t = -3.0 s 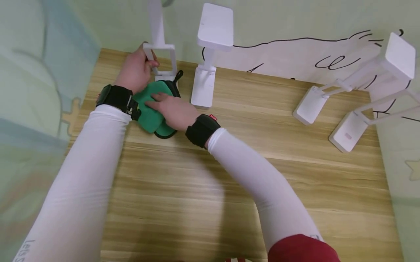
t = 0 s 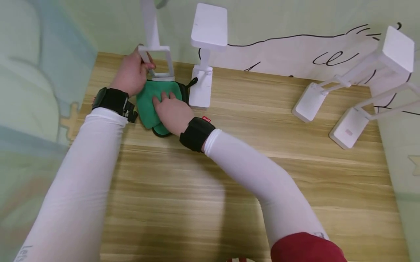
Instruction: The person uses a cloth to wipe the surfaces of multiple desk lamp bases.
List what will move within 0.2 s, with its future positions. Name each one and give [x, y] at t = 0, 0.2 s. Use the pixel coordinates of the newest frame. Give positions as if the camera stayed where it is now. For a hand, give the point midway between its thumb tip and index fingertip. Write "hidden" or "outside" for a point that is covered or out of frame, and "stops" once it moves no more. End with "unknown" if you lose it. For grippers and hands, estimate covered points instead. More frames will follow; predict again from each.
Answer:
green cloth with black trim: [159, 106] [158, 116]
right hand: [163, 104] [162, 116]

